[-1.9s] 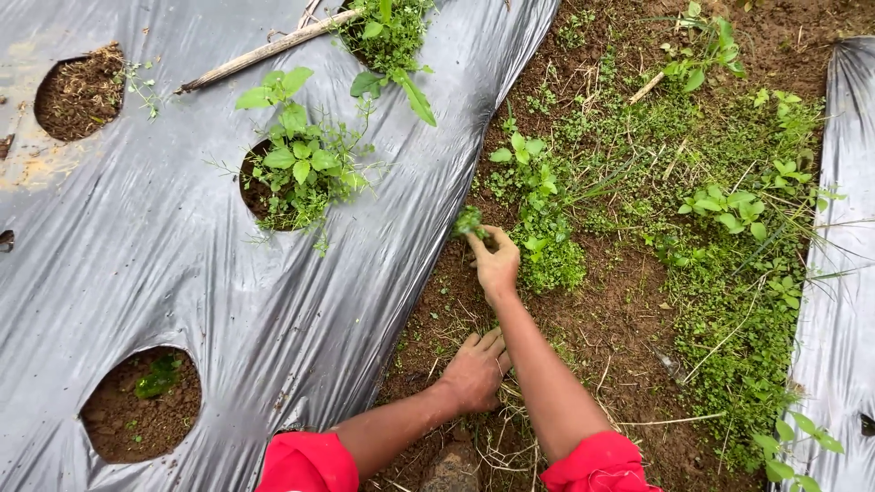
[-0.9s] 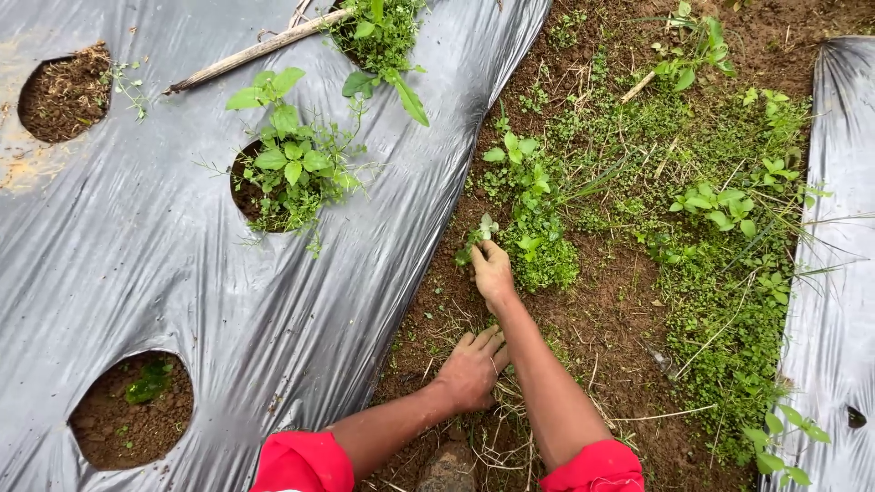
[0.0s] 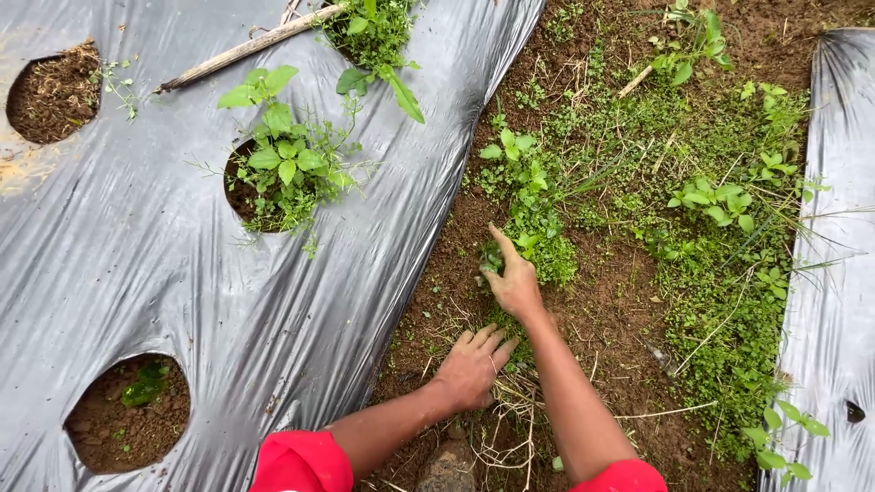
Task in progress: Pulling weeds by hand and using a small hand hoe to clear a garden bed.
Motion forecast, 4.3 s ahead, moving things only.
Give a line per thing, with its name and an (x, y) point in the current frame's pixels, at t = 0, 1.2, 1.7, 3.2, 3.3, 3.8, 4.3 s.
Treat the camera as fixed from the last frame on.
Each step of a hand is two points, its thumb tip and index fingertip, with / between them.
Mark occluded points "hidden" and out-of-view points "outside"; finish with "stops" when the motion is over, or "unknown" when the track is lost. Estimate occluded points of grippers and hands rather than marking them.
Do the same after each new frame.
small dark green leafy weed: (492, 257) (520, 342) stops
tuft of small-leaved green weeds: (550, 272) (550, 272) (544, 276) (554, 278) (556, 283) (501, 267) (506, 257)
left hand: (493, 402)/(519, 338) (488, 388)/(527, 345) (484, 394)/(516, 350) (486, 394)/(511, 354) stops
right hand: (485, 274)/(495, 223) (561, 323)/(558, 316) (512, 286)/(528, 282) (530, 282)/(540, 283) (538, 283)/(542, 287) (486, 276)/(496, 276) (493, 261)/(498, 254)

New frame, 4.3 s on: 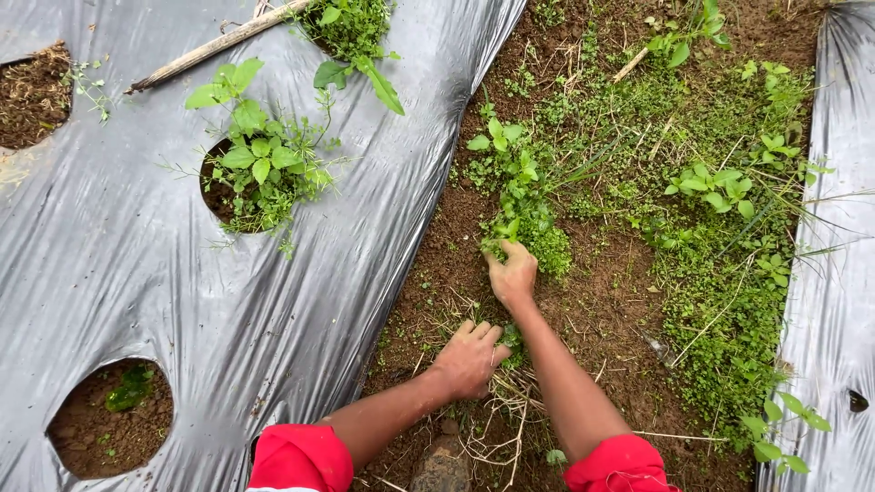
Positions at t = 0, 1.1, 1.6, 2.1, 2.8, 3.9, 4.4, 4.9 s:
tuft of small-leaved green weeds: (498, 249) (511, 247) (543, 269) (547, 290) (539, 356) stops
clump of bright green weeds: hidden hidden (554, 250) (554, 250) (556, 265) (563, 265) (539, 279) (526, 300)
right hand: (485, 253)/(490, 246) (485, 258)/(509, 236) (511, 276)/(537, 270) (530, 296)/(545, 290) (535, 273)/(560, 271) (548, 269)/(563, 261) (520, 290)/(524, 286) (511, 318)/(512, 309)

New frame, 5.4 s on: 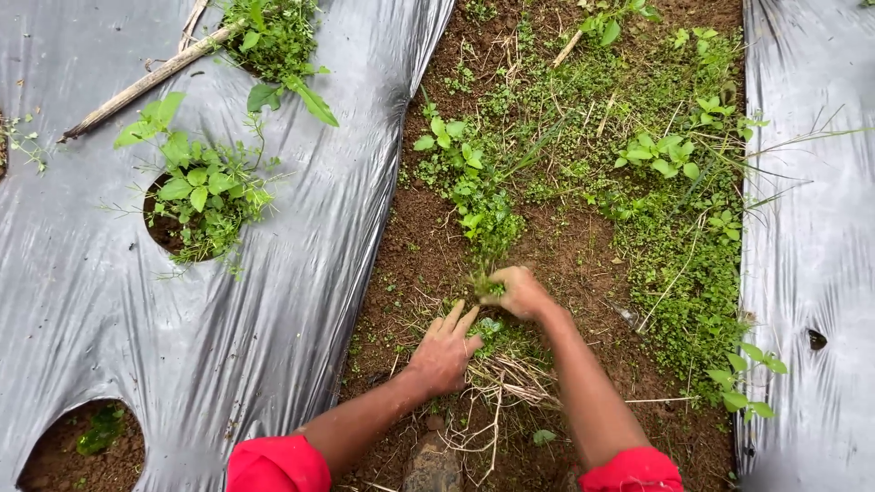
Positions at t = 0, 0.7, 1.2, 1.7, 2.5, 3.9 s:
pile of weeds and dry stalks: (500, 368) (523, 342) (551, 293) (538, 341) (539, 334) (539, 334)
clump of bright green weeds: (485, 286) (537, 314) (571, 265) (543, 312) stops
wispy weeds with soil and roots: hidden hidden hidden hidden (569, 212) (571, 232)
left hand: (455, 373)/(474, 343) (484, 330)/(527, 305) (510, 276)/(543, 264) (536, 366)/(538, 304) (484, 306)/(511, 290) (497, 329)/(537, 298)
right hand: (491, 301)/(483, 288) (570, 342)/(563, 297) (632, 296)/(639, 242) (588, 327)/(560, 301) (546, 216)/(570, 207) (565, 239)/(562, 234)

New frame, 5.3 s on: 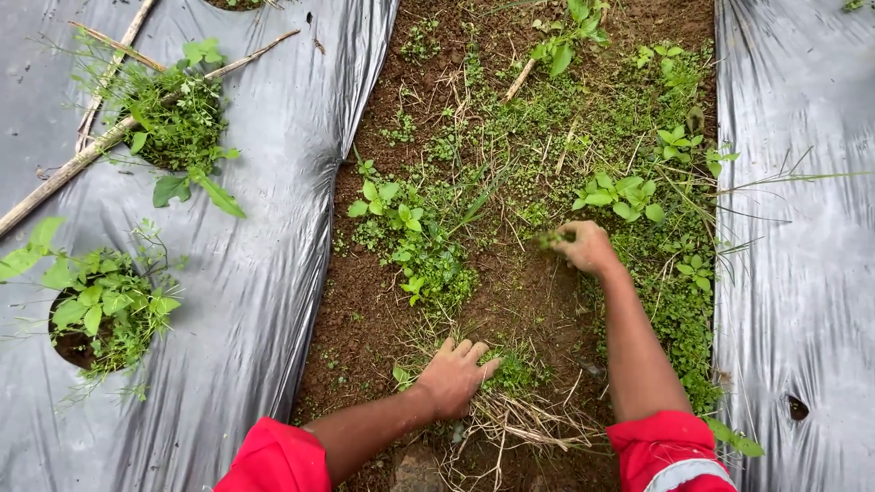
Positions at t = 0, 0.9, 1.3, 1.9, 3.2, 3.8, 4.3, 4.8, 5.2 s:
wispy weeds with soil and roots: (552, 239) (550, 219) (537, 215) (534, 216) (548, 221) (562, 205) (538, 200) (526, 191) (566, 246)
right hand: (552, 245)/(548, 244) (542, 224)/(548, 215) (531, 220)/(532, 203) (518, 219)/(527, 208) (540, 227)/(547, 220) (552, 202)/(566, 200) (526, 201)/(529, 202) (513, 201)/(524, 194) (538, 269)/(560, 253)

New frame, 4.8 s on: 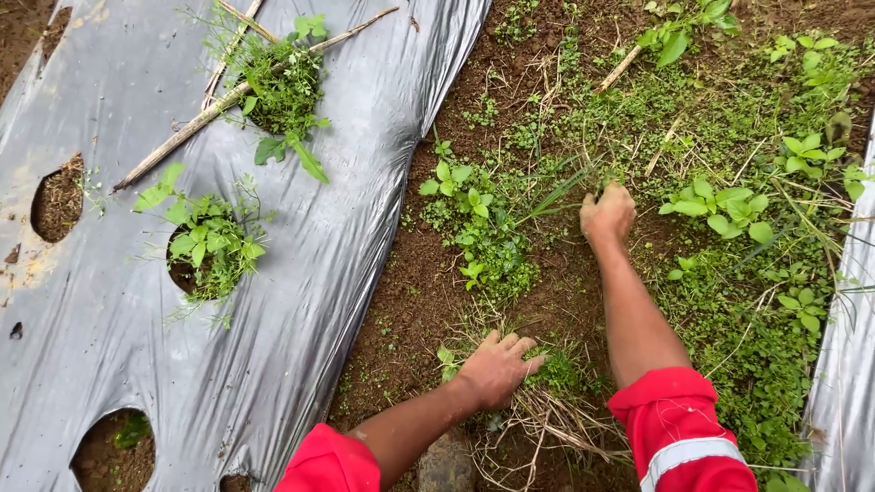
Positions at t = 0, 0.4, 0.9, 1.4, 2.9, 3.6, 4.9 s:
wispy weeds with soil and roots: (606, 187) (640, 250) (565, 331) hidden hidden hidden hidden
handful of tiny green weeds: hidden hidden hidden (565, 232) (583, 289) (581, 292) (569, 266)
left hand: (504, 385)/(548, 358) (497, 382)/(547, 354) (500, 393)/(559, 339) (510, 400)/(542, 352) stops
right hand: (589, 197)/(603, 190) (604, 270)/(633, 257) (559, 353)/(555, 323) (546, 239)/(562, 221) (584, 275)/(586, 296) (559, 301)/(568, 276) (556, 268)/(574, 264)

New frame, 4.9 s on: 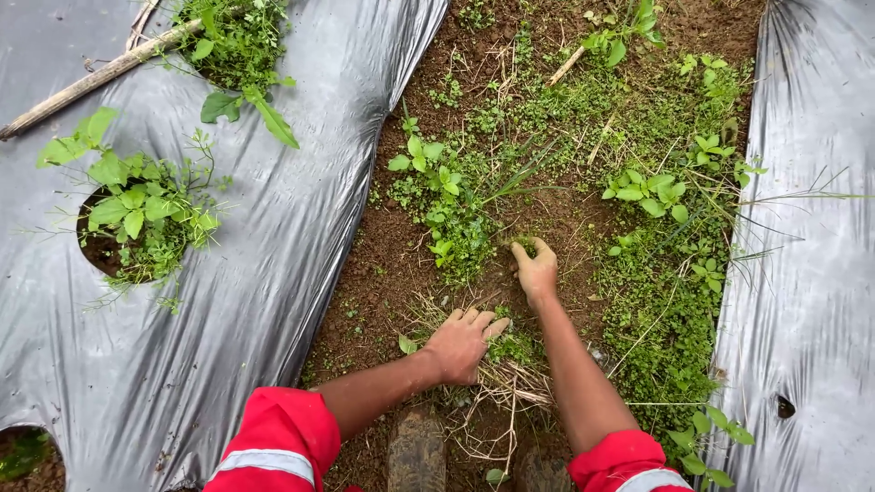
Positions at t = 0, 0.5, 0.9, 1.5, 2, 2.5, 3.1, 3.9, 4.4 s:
handful of tiny green weeds: (525, 246) (502, 283) (488, 238) (487, 269) (522, 246) (521, 243) (479, 245) (595, 219) (567, 249)
right hand: (515, 248)/(528, 244) (493, 294)/(497, 280) (484, 248)/(486, 229) (472, 292)/(485, 253) (503, 250)/(507, 248) (506, 238)/(512, 236) (473, 255)/(477, 242) (577, 225)/(585, 220) (586, 234)/(578, 229)

